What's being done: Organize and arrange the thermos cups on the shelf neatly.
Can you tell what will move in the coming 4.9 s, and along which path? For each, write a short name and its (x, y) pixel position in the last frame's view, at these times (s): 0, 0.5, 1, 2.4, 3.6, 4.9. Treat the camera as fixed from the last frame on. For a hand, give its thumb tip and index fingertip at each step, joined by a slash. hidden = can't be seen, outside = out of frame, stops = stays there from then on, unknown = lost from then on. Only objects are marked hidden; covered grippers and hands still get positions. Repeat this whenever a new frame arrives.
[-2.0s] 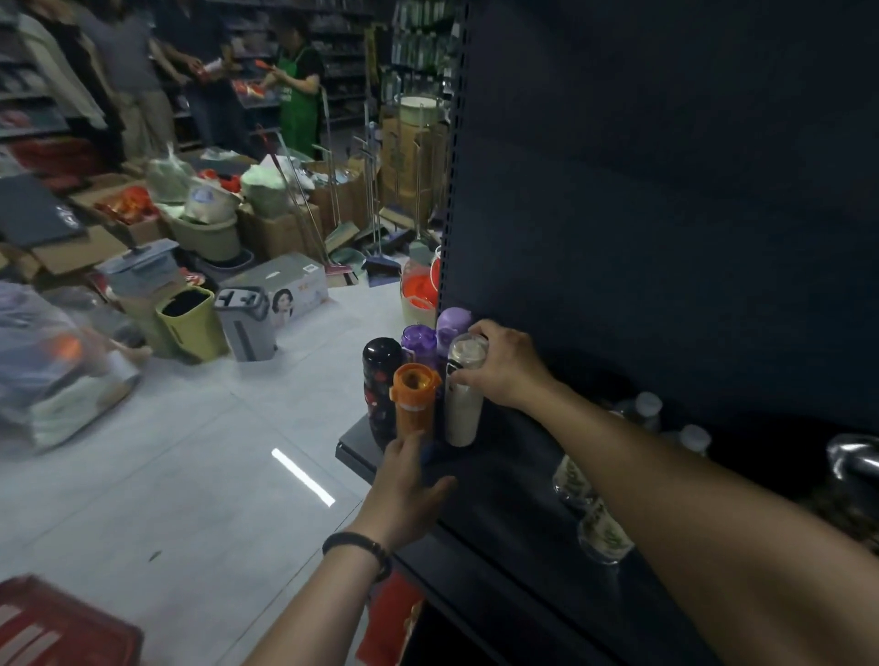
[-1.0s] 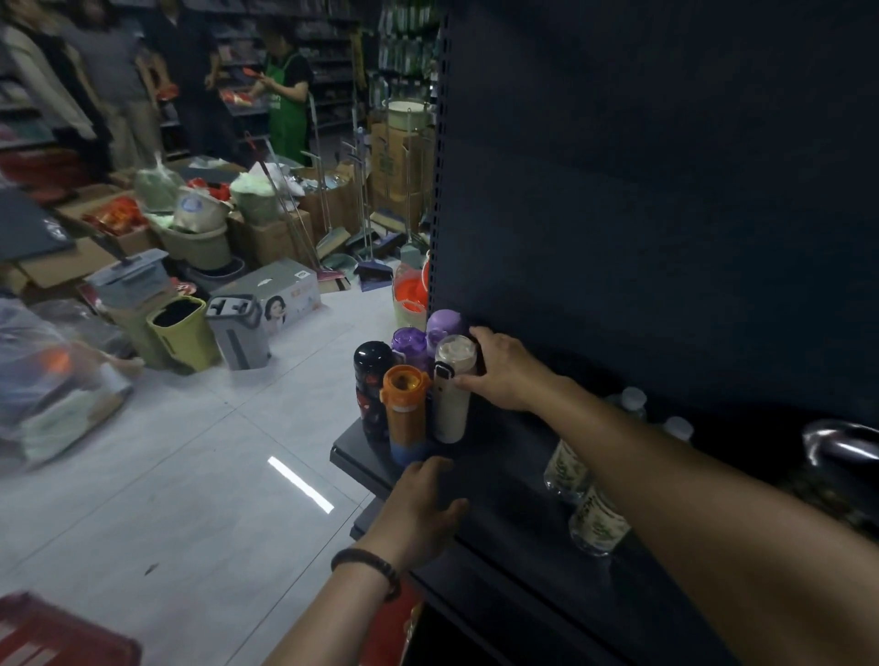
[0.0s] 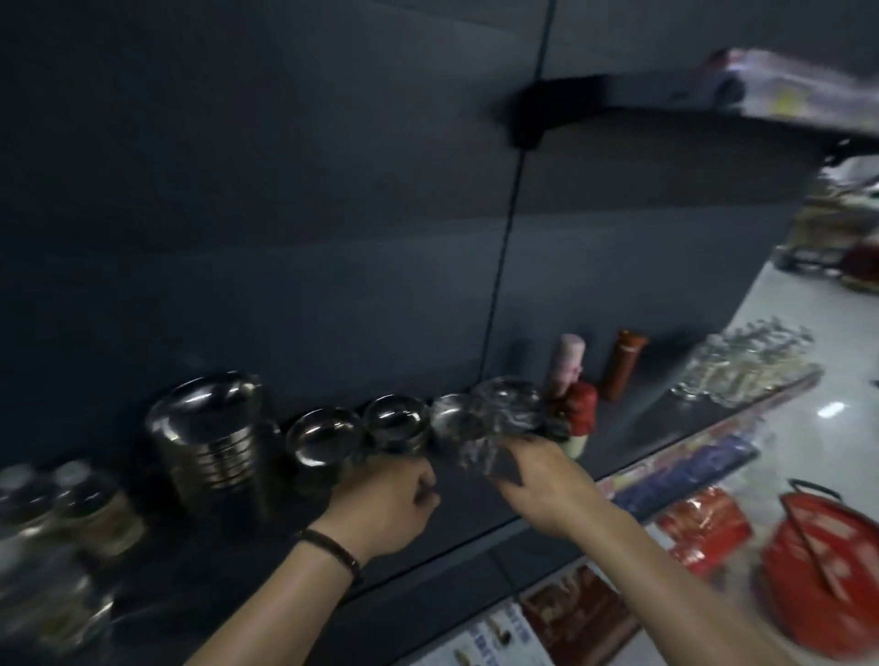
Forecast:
dark orange thermos: (622, 365) (622, 365) (624, 361) (638, 322) outside outside
left hand: (441, 493)/(432, 483) (606, 423)/(597, 418) (636, 373)/(626, 362) (612, 360)/(602, 340) outside outside
right hand: (491, 477)/(491, 449) (643, 407)/(647, 399) (629, 344)/(636, 317) (648, 309)/(653, 266) outside outside

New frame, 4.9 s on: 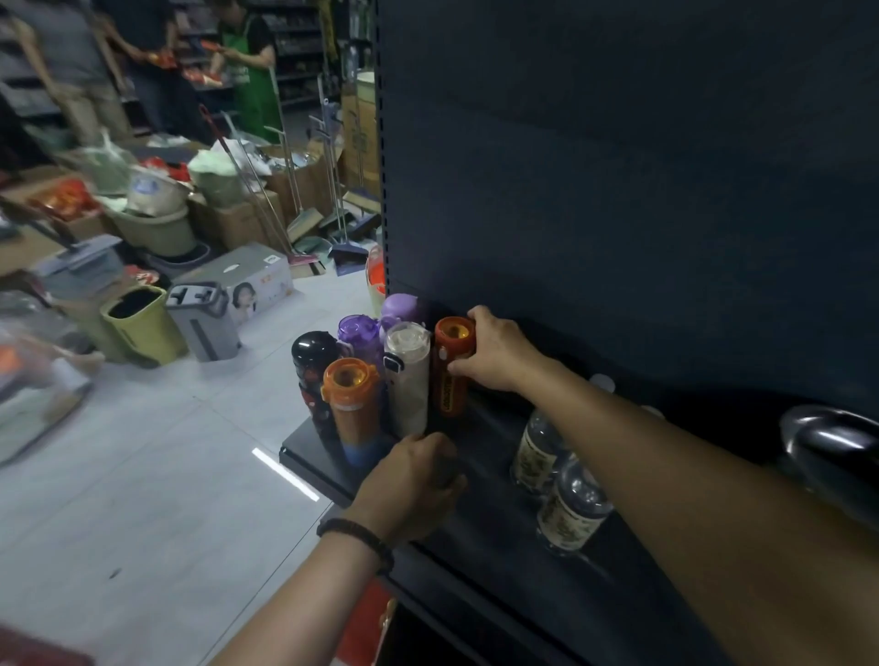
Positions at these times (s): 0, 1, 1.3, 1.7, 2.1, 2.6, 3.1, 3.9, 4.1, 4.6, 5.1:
red and cream thermos: outside outside outside outside outside outside outside (466, 437) (457, 423) (454, 426) (450, 416)
left hand: (462, 473)/(454, 452) outside outside outside outside outside outside (469, 534)/(448, 478) (485, 524)/(450, 447) (480, 541)/(458, 481) (591, 595)/(581, 579)
right hand: (447, 368)/(470, 318) outside unknown

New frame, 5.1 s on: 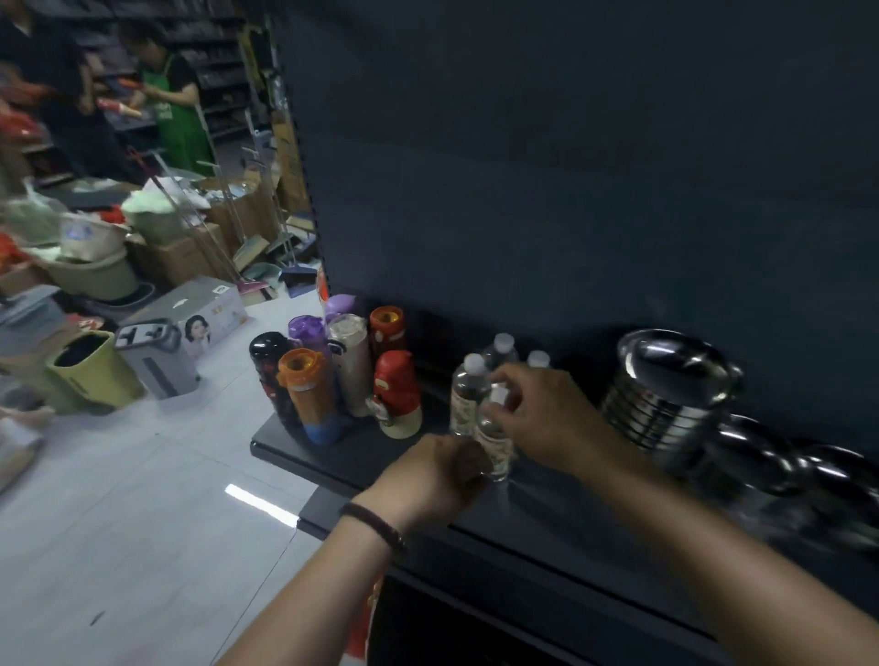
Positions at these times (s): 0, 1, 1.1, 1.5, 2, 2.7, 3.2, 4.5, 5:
pink thermos: hidden outside outside outside outside (708, 509) (416, 425) (364, 413) (364, 413)
left hand: (489, 473)/(486, 469) outside outside outside outside (673, 528)/(654, 491) (422, 470)/(407, 431) (402, 476)/(389, 464) (487, 467)/(466, 471)
right hand: (481, 404)/(487, 384) outside outside outside outside (727, 472)/(724, 413) (412, 409)/(418, 368) (459, 370)/(454, 361) (493, 405)/(496, 396)

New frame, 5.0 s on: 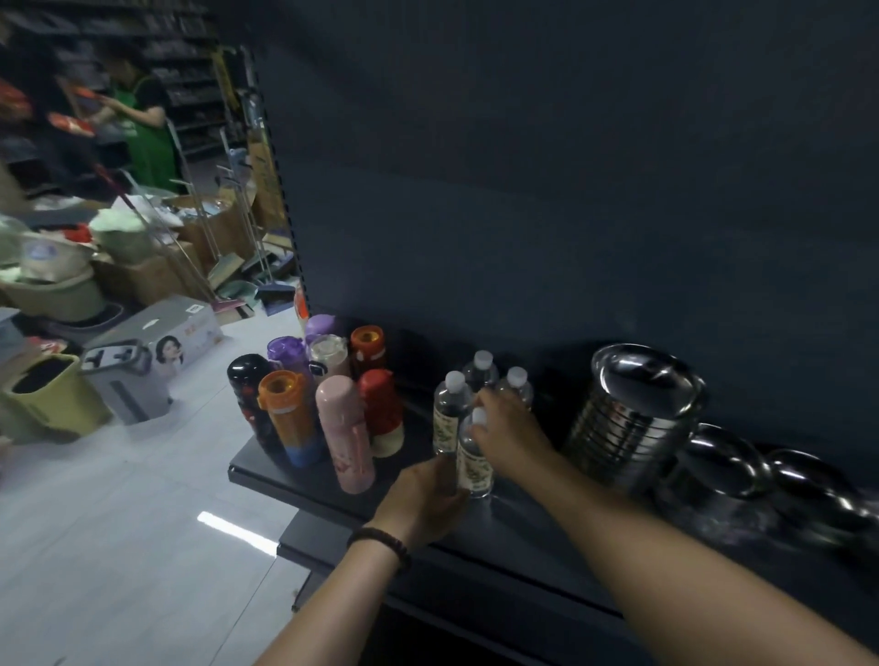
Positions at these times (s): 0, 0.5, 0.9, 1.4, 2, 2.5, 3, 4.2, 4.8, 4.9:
clear water bottle with cream label: (475, 457) (548, 477) outside outside outside outside outside hidden hidden hidden
clear water bottle with cream label: (515, 390) (515, 390) (515, 390) (515, 390) (515, 390) (515, 390) (515, 390) (515, 390) (514, 416) (513, 418)
left hand: (468, 483)/(448, 488) (541, 526)/(512, 465) outside outside outside outside outside (627, 549)/(619, 534) (525, 494)/(512, 480) (528, 498)/(514, 488)
right hand: (473, 421)/(476, 412) (574, 448)/(569, 435) outside outside outside outside outside (661, 538)/(645, 509) (508, 400)/(505, 366) (512, 398)/(505, 372)

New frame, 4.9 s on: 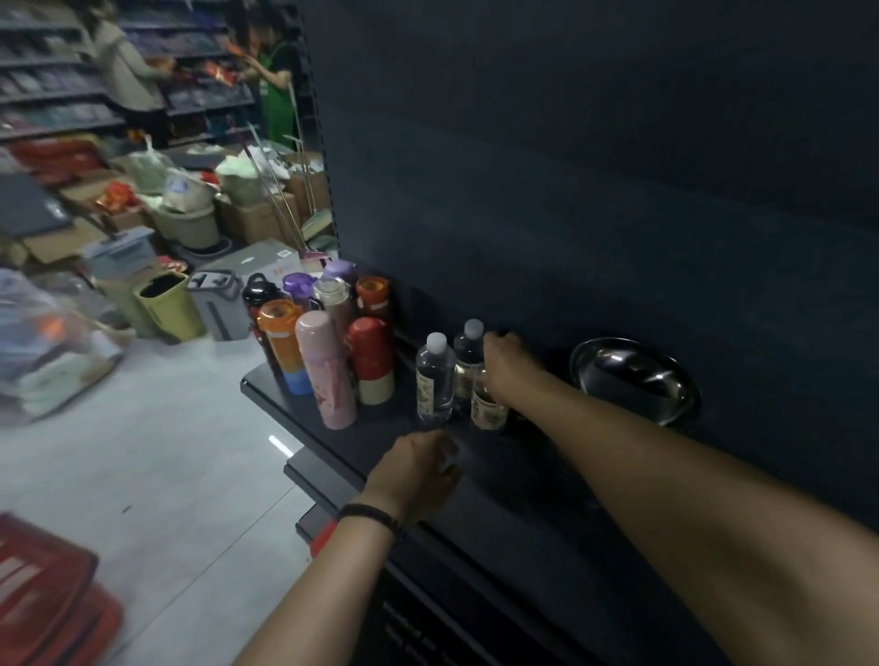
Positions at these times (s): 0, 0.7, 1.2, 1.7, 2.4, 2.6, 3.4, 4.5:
clear water bottle with cream label: (489, 394) (610, 514) outside hidden hidden hidden hidden hidden
left hand: (460, 467)/(456, 456) (599, 540)/(602, 493) outside unknown
right hand: (486, 371)/(490, 345) (628, 476)/(632, 450) outside unknown

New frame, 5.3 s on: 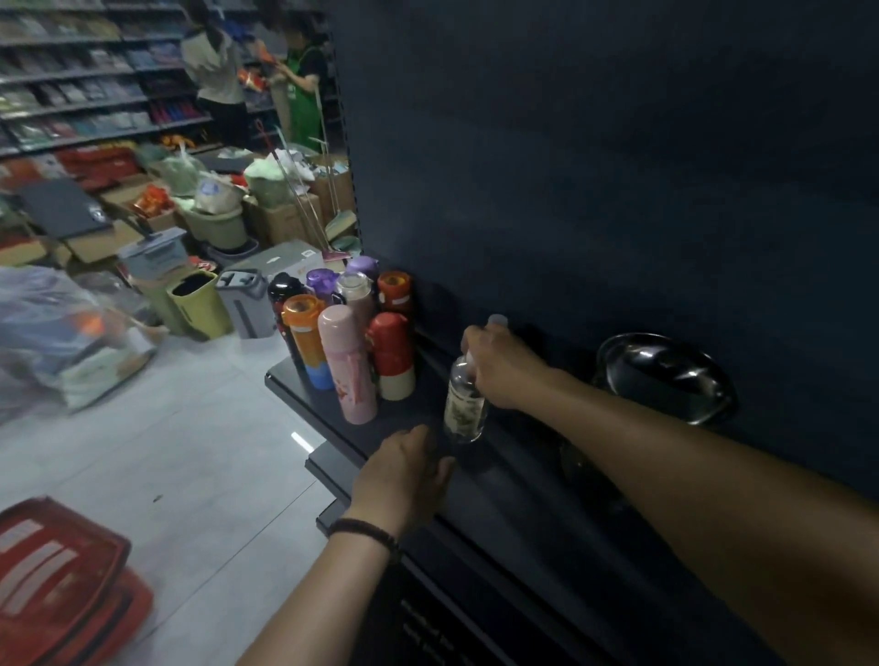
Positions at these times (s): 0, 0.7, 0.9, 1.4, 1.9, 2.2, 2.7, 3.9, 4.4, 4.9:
clear water bottle with cream label: (466, 400) (866, 630) outside hidden hidden hidden hidden hidden hidden hidden
left hand: (452, 455)/(432, 447) outside/(800, 583) outside unknown
right hand: (478, 360)/(475, 348) outside outside unknown

